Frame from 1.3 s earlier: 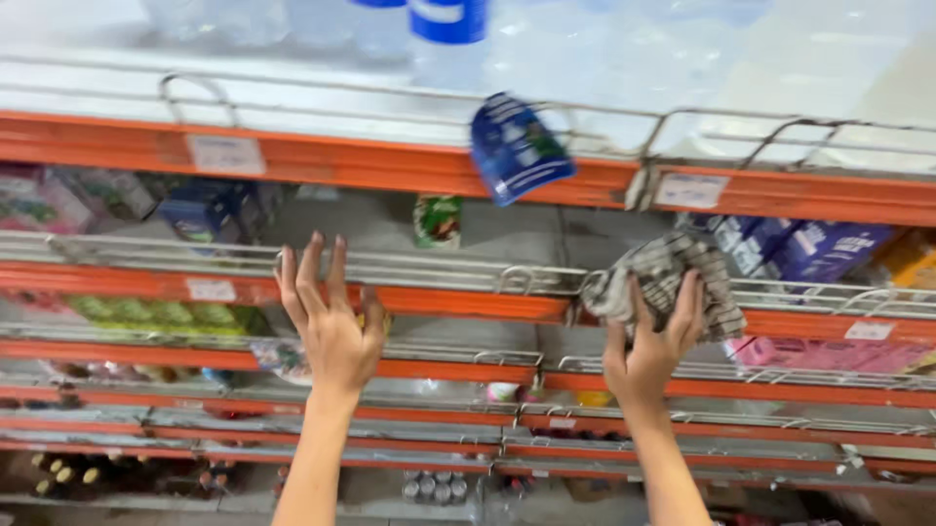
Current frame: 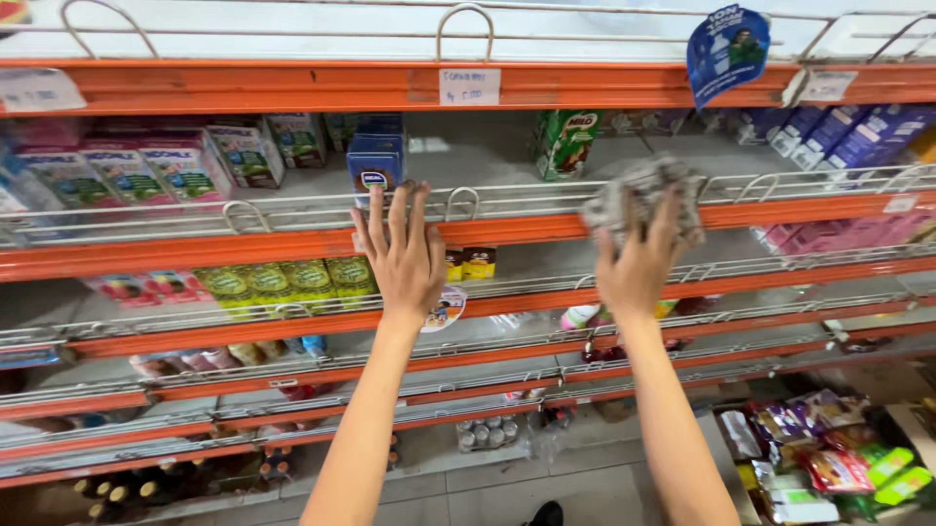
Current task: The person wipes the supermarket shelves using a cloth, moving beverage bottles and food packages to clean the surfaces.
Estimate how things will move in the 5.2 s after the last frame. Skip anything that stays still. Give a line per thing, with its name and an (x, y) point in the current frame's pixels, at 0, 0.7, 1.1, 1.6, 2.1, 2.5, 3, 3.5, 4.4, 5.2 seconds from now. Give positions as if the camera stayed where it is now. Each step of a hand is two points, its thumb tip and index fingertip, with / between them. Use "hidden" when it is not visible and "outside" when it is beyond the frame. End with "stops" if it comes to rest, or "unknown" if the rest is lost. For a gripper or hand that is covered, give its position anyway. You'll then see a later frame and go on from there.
grey checkered cloth: (643, 202) (565, 195) (471, 182) (531, 186) (550, 182) (491, 189) (568, 184) (489, 187) (481, 189) (537, 181)
left hand: (430, 228)/(426, 188) (431, 227)/(421, 187) (434, 227)/(414, 186) (358, 223)/(333, 182) (357, 226)/(334, 184) (360, 226)/(336, 186) (356, 227)/(334, 187) (355, 227)/(331, 186) (347, 229)/(327, 188) (348, 237)/(328, 188)
right hand: (588, 230)/(614, 190) (538, 196)/(554, 168) (446, 207)/(456, 160) (491, 207)/(518, 162) (493, 174)/(516, 149) (447, 187)/(474, 168) (520, 196)/(549, 171) (437, 196)/(464, 168) (441, 185)/(461, 170) (507, 184)/(523, 164)

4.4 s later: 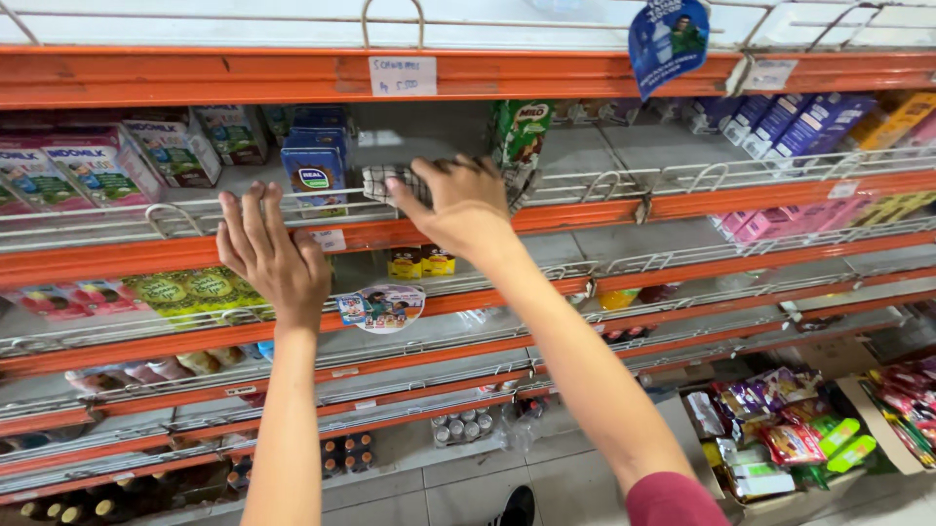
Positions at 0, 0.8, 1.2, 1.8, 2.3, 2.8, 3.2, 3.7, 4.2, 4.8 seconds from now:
grey checkered cloth: (436, 186) (494, 177) (662, 171) (612, 160) (663, 161) (772, 10) (756, 65) (762, 71) (847, 61) (838, 67)
left hand: (296, 229)/(272, 187) (296, 238)/(271, 187) (374, 247)/(353, 196) (516, 195)/(512, 173) (522, 196)/(518, 169) (654, 113)/(696, 40) (646, 94)/(704, 19) (655, 93)/(685, 36) (648, 97)/(684, 37) (627, 120)/(661, 49)
right hand: (392, 182)/(416, 166) (462, 181)/(480, 159) (610, 161)/(616, 173) (572, 156)/(596, 179) (689, 181)/(673, 169) (720, 84)/(752, 35) (700, 127)/(721, 61) (706, 117)/(715, 58) (788, 99)/(820, 48) (777, 117)/(829, 62)

